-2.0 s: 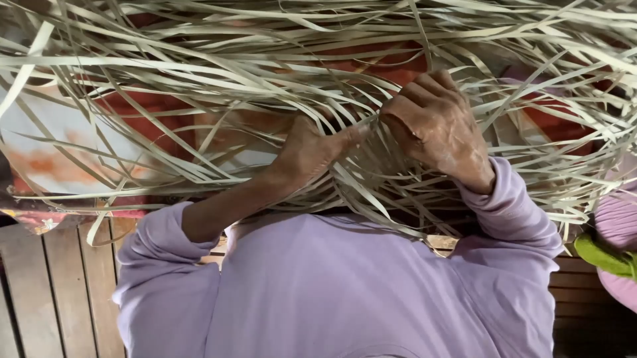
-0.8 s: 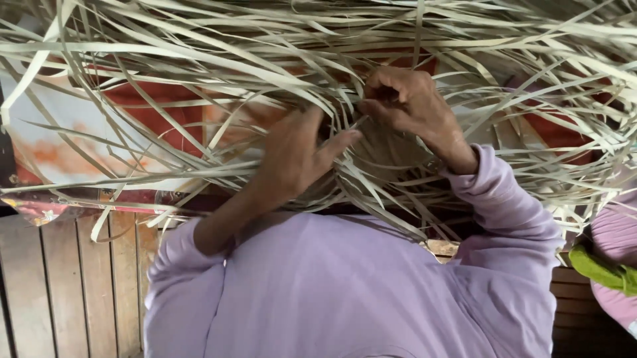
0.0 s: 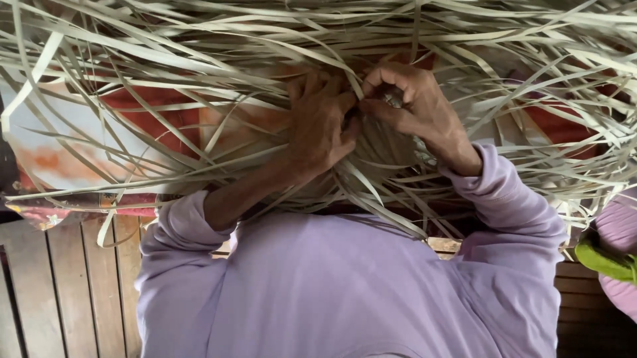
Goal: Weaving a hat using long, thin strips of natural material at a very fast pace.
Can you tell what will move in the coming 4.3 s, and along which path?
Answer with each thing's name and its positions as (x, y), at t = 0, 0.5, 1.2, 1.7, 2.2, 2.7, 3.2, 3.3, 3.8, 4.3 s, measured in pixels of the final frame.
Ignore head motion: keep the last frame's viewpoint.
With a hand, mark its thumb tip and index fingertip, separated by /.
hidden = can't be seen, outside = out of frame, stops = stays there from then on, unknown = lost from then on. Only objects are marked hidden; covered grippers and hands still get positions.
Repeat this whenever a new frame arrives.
partly woven straw hat with long loose strips: (384, 145) (385, 145) (379, 146) (381, 147) (385, 155) (392, 152) (389, 149) (389, 149) (392, 151) (397, 153)
left hand: (357, 121)/(357, 106) (355, 117)/(357, 106) (362, 117)/(358, 125) (368, 115)/(366, 121) (373, 123)/(362, 124) (377, 116)/(370, 117) (368, 118)/(361, 127) (371, 119)/(365, 125) (376, 113)/(369, 129) (387, 116)/(382, 122)
right hand: (362, 102)/(364, 100) (357, 109)/(364, 100) (371, 130)/(370, 125) (416, 154)/(424, 153) (377, 136)/(390, 134) (380, 102)/(376, 114) (398, 98)/(396, 85) (386, 98)/(382, 77) (390, 123)/(395, 121) (421, 140)/(429, 145)

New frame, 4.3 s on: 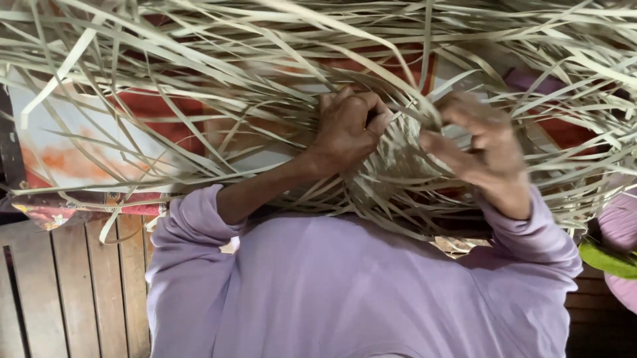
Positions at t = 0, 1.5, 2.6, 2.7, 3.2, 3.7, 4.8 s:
partly woven straw hat with long loose strips: (400, 151) (401, 150) (409, 159) (409, 161) stops
left hand: (389, 115)/(384, 120) (384, 115)/(380, 124) (396, 118)/(384, 132) (397, 115)/(381, 127) (408, 125)/(408, 118) stops
right hand: (424, 138)/(431, 143) (405, 101)/(404, 85) (426, 140)/(438, 138) (427, 136)/(438, 141) (413, 134)/(424, 150) (423, 140)/(424, 162) (417, 139)/(421, 151)

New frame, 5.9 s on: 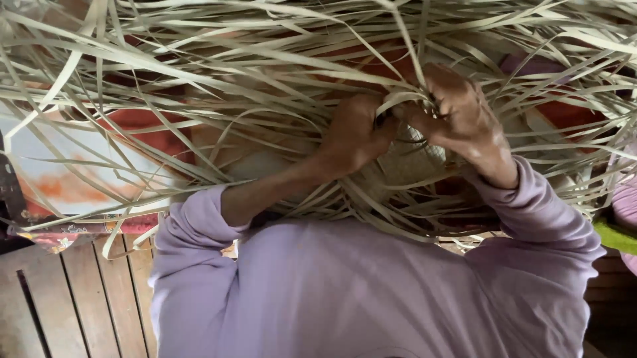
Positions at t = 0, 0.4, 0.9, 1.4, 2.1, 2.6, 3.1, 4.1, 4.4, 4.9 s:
partly woven straw hat with long loose strips: (406, 157) (404, 161) (411, 164) (414, 161) (404, 148) (389, 148) (388, 140) (400, 141) stops
left hand: (395, 121)/(393, 136) (398, 120)/(399, 120) (403, 125)/(394, 128) (412, 123)/(416, 116) (394, 118)/(386, 127) (389, 108)/(400, 106) (376, 72)/(371, 84) (381, 95)/(359, 49) (426, 149)/(426, 107) (414, 154)/(418, 102)
right hand: (401, 104)/(429, 108) (407, 149)/(403, 120) (417, 137)/(422, 149) (443, 121)/(445, 134) (422, 118)/(436, 108) (376, 141)/(400, 107) (396, 130)/(403, 151) (395, 132)/(398, 119) (410, 141)/(410, 140) (529, 60)/(573, 33)

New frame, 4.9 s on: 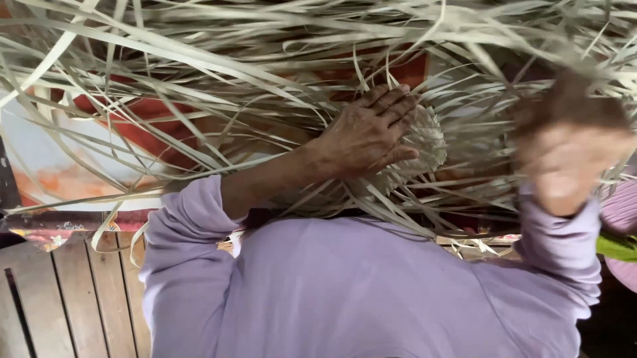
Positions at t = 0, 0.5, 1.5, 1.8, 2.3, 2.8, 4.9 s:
partly woven straw hat with long loose strips: (406, 144) (401, 150) (395, 141) stops
left hand: (416, 157)/(420, 106) (423, 137)/(418, 86) (365, 13)/outside (345, 9)/outside unknown
right hand: (528, 68)/(571, 44) (403, 135)/(420, 95) (414, 135)/(423, 105) (464, 104)/(483, 67) (584, 100)/(565, 62) (401, 129)/(413, 95) outside

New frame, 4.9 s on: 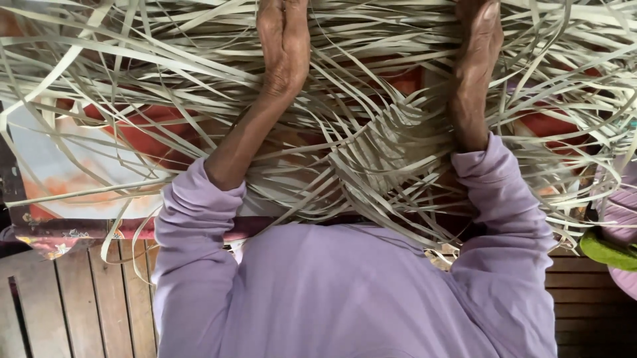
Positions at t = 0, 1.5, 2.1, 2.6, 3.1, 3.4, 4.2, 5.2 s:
partly woven straw hat with long loose strips: (388, 144) (388, 144) (387, 157) (385, 163) (381, 166) (385, 158) (394, 154) (381, 159)
right hand: (497, 12)/outside (492, 17)/(465, 4) (376, 145)/(366, 116) (377, 162)/(372, 127) (363, 160)/(360, 142) (338, 171)/(336, 161) (358, 178)/(373, 179) (458, 160)/(469, 72)

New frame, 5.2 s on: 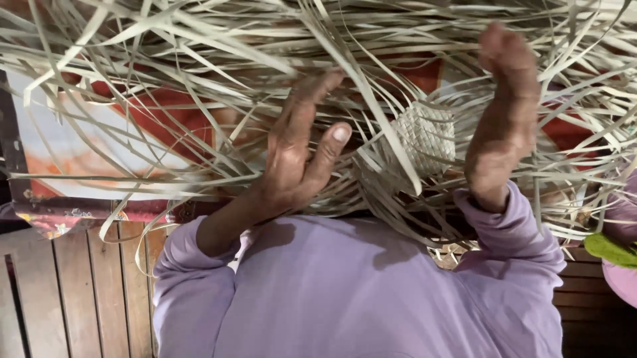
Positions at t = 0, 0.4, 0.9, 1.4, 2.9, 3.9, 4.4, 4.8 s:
partly woven straw hat with long loose strips: (410, 146) (411, 149) (414, 148) (399, 155) (408, 145) (406, 152) (410, 150) (410, 149)
left hand: (348, 130)/(338, 84) (365, 146)/(354, 155) (367, 150)/(367, 151) (359, 149)/(357, 149) (372, 144)/(365, 149) (368, 143)/(374, 135) (372, 142)/(380, 144) (372, 147)/(380, 139)
right hand: (491, 150)/(514, 58) (378, 169)/(387, 150) (380, 162)/(380, 167) (394, 146)/(388, 144) (381, 161)/(378, 161) (389, 162)/(401, 152) (396, 159)/(398, 162) (390, 162)/(394, 152)

